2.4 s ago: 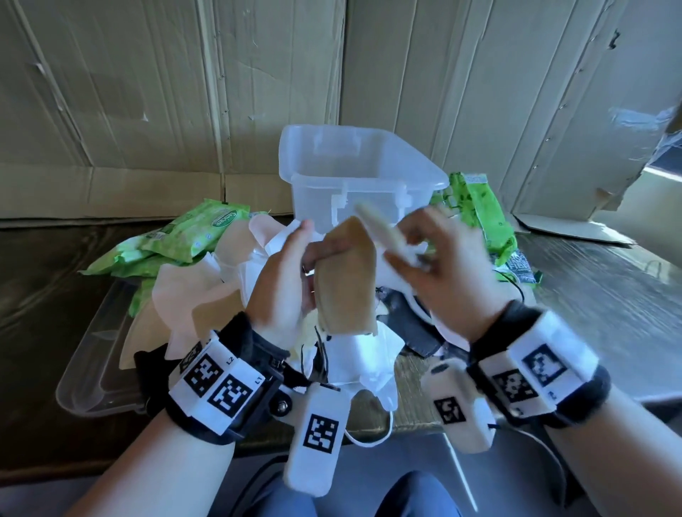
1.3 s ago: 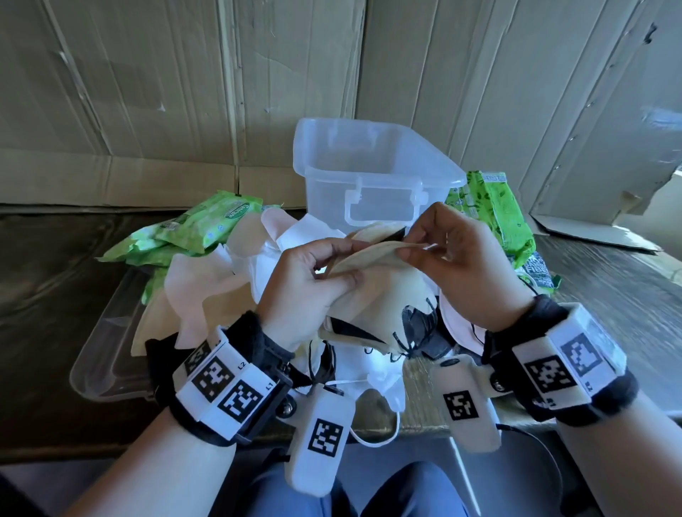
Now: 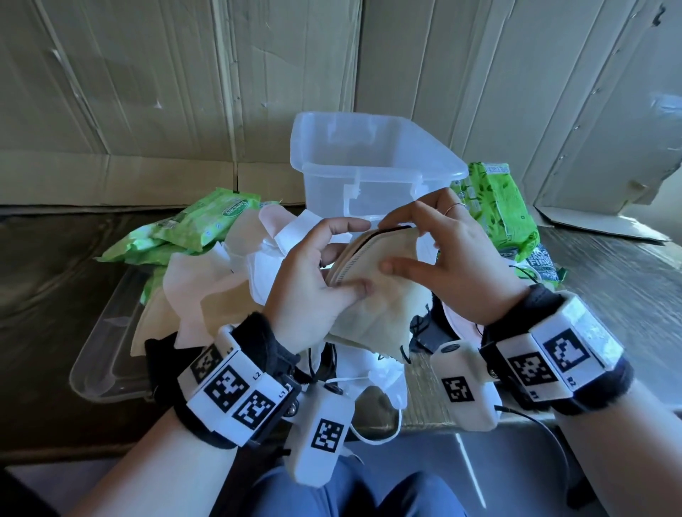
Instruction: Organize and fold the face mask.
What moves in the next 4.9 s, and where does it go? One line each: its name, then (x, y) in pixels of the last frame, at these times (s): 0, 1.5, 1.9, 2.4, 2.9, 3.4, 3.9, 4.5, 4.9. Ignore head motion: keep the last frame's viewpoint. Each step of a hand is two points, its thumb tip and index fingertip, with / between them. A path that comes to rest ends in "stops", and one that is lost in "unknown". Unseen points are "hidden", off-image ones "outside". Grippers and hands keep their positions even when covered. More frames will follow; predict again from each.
stack of folded face masks: (378, 288) (393, 280) (399, 280) (391, 283) (390, 288) (385, 291) (355, 277) (367, 287) (365, 289)
pink face mask: hidden hidden hidden (469, 307) (469, 307) (460, 264) (373, 268) (385, 288) (382, 288)
black face mask: hidden hidden hidden (507, 363) (502, 354) (499, 290) hidden hidden hidden
beige face mask: hidden hidden hidden (465, 260) (465, 260) (536, 214) (472, 268) stops
left hand: (375, 287)/(374, 229) (379, 251)/(325, 194) (397, 282)/(412, 264) (377, 279)/(393, 264) (384, 282)/(402, 268) (384, 288)/(398, 266) (312, 216)/(391, 240) (370, 279)/(381, 285) unknown
right hand: (375, 265)/(377, 224) (403, 241)/(398, 227) (406, 234)/(403, 194) (508, 320)/(509, 285) (506, 366)/(531, 305) (511, 258)/(513, 240) (385, 302)/(375, 208) (390, 286)/(370, 228) (396, 285)/(394, 278)

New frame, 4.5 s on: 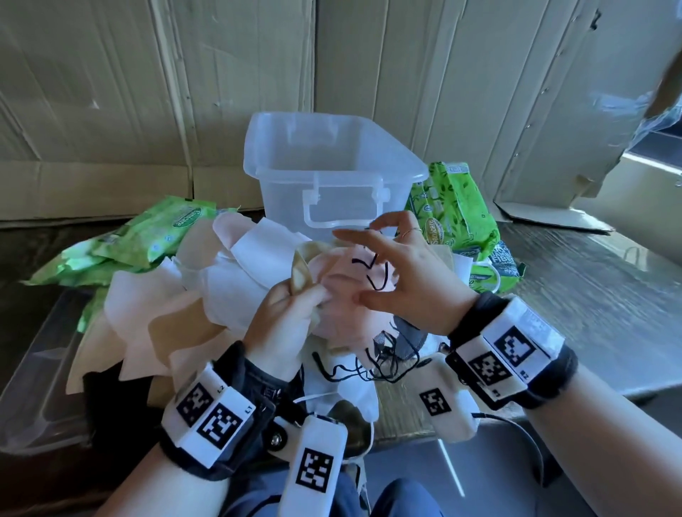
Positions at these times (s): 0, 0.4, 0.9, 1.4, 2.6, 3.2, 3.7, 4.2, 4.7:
stack of folded face masks: (330, 298) (328, 301) (329, 309) (328, 299) (319, 296) (328, 295) (328, 308) (327, 299) (329, 278)
pink face mask: (350, 298) (346, 299) (360, 314) (380, 307) (370, 273) (371, 304) (386, 314) (372, 313) (374, 265)
right hand: (355, 296)/(331, 236) (361, 294)/(359, 287) (356, 284)/(351, 281) (385, 272)/(368, 272) (420, 235)/(398, 222) (358, 276)/(357, 258) (368, 288)/(360, 259) (364, 297)/(372, 275) (353, 244)/(372, 256)

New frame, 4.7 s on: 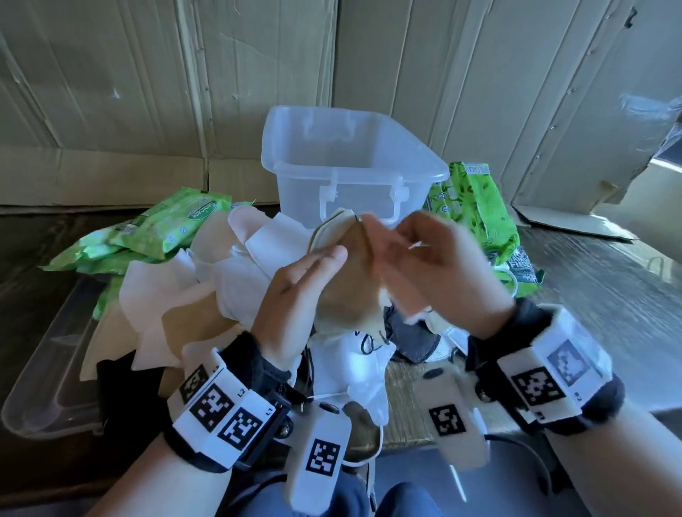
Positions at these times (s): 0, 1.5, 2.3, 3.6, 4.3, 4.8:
stack of folded face masks: (346, 277) (349, 293) (357, 259) (315, 264) (347, 286) (339, 280)
pink face mask: (392, 267) (371, 288) (359, 259) (321, 266) hidden hidden
black face mask: hidden hidden hidden (443, 227) (358, 283) (341, 276)
left hand: (350, 251)/(367, 247) (346, 274)/(345, 246) (327, 239)/(292, 222) (309, 268)/(323, 236) (347, 269)/(355, 269) (332, 257)/(350, 265)
right hand: (372, 244)/(391, 257) (384, 255)/(396, 246) (373, 222)/(381, 233) (458, 215)/(481, 225) (373, 253)/(394, 243) (369, 234)/(347, 234)

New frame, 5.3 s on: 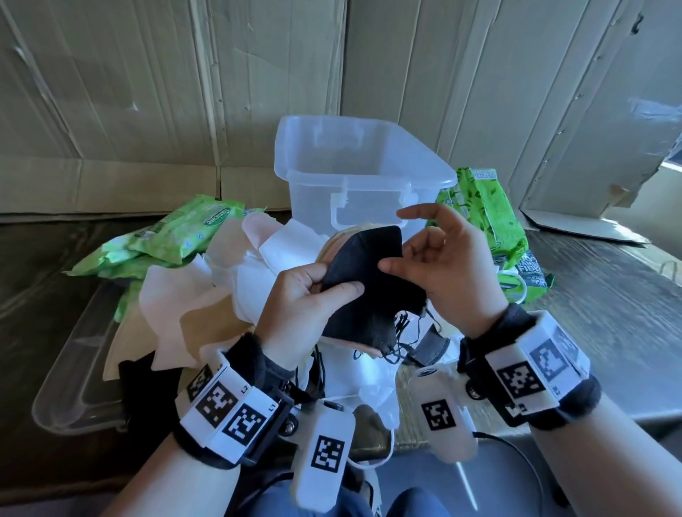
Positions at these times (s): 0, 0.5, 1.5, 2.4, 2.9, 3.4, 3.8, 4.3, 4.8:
stack of folded face masks: (362, 288) (368, 285) (372, 295) (356, 291) (353, 296) (352, 298) (345, 299) (334, 290) (351, 304)
black face mask: (371, 286) (371, 290) (374, 292) hidden hidden hidden (345, 315) (326, 309) (340, 325)
beige face mask: (461, 295) (461, 295) (461, 295) (369, 222) (347, 234) (353, 240) (348, 262) (341, 259) (362, 291)
white face mask: (412, 302) (412, 302) (412, 302) (371, 287) (361, 285) (366, 300) (408, 248) (418, 294) (411, 309)
left hand: (357, 286)/(366, 279) (364, 273)/(331, 206) (359, 297)/(382, 275) (388, 287)/(382, 262) (355, 264)/(361, 269) (358, 275)/(360, 238) (337, 266)/(343, 242) (310, 269)/(327, 239) (336, 278)/(356, 253)
right hand: (376, 264)/(399, 218) (364, 266)/(358, 249) (464, 246)/(474, 228) (363, 268)/(358, 259) (368, 257)/(368, 231) (368, 261)/(391, 260) (429, 219)/(450, 220) (405, 261)/(416, 218) (408, 260)/(356, 244)

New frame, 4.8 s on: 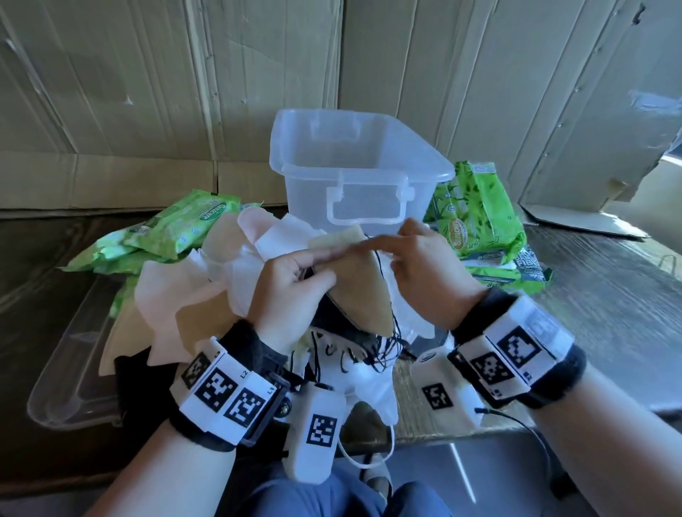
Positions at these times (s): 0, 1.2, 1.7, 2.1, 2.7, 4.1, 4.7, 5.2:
stack of folded face masks: (346, 298) (354, 322) (352, 322) (351, 320) (347, 292) (374, 267) (388, 297) (381, 295)
beige face mask: (357, 286) (361, 248) (365, 249) (368, 249) (351, 287) (377, 265) (389, 292) (383, 290)
white face mask: (407, 304) (385, 308) (384, 308) (388, 312) hidden hidden hidden hidden
white face mask: hidden hidden hidden hidden hidden hidden (508, 350) (482, 324)
left hand: (332, 272)/(351, 247) (376, 309)/(377, 278) (366, 304)/(348, 233) (363, 302)/(369, 280) (337, 256)/(347, 260) (352, 250)/(289, 212) (360, 293)/(396, 282) (368, 295)/(385, 280)
right hand: (404, 255)/(352, 239) (360, 274)/(348, 224) (354, 282)/(357, 255) (376, 285)/(395, 273) (350, 276)/(340, 273) (371, 271)/(383, 230) (433, 330)/(414, 254) (491, 350)/(499, 298)

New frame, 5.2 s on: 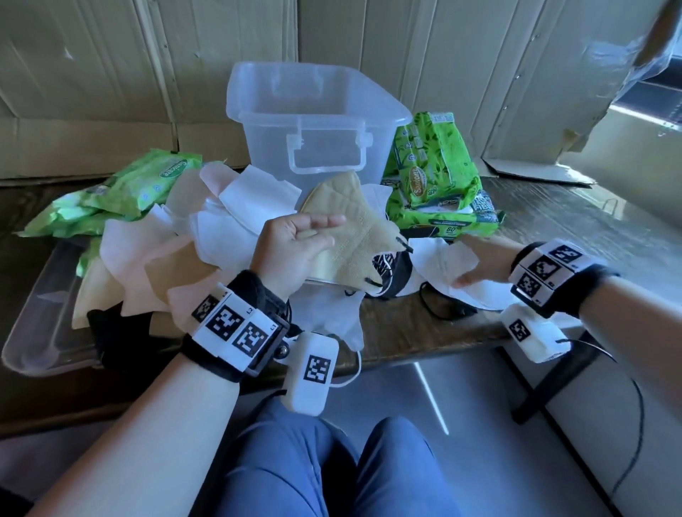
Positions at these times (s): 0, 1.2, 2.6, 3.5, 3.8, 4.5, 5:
stack of folded face masks: (343, 235) (323, 230) (323, 243) (315, 223) (334, 236) (328, 229) (346, 219)
beige face mask: (346, 232) (311, 181) hidden hidden hidden hidden hidden
white face mask: (442, 264) (353, 222) (341, 255) (310, 204) (335, 228) (325, 225) (344, 214)
left hand: (332, 237)/(345, 219) (322, 205)/(319, 230) (332, 245)/(333, 215) (304, 190)/(315, 210) (314, 216)/(324, 221) (302, 198)/(274, 143) (323, 216)/(275, 151)
right hand: (450, 286)/(458, 241) (375, 193)/(392, 197) (324, 234)/(337, 209) (315, 207)/(307, 221) (344, 196)/(351, 171) (318, 220)/(323, 196) (352, 196)/(350, 177)

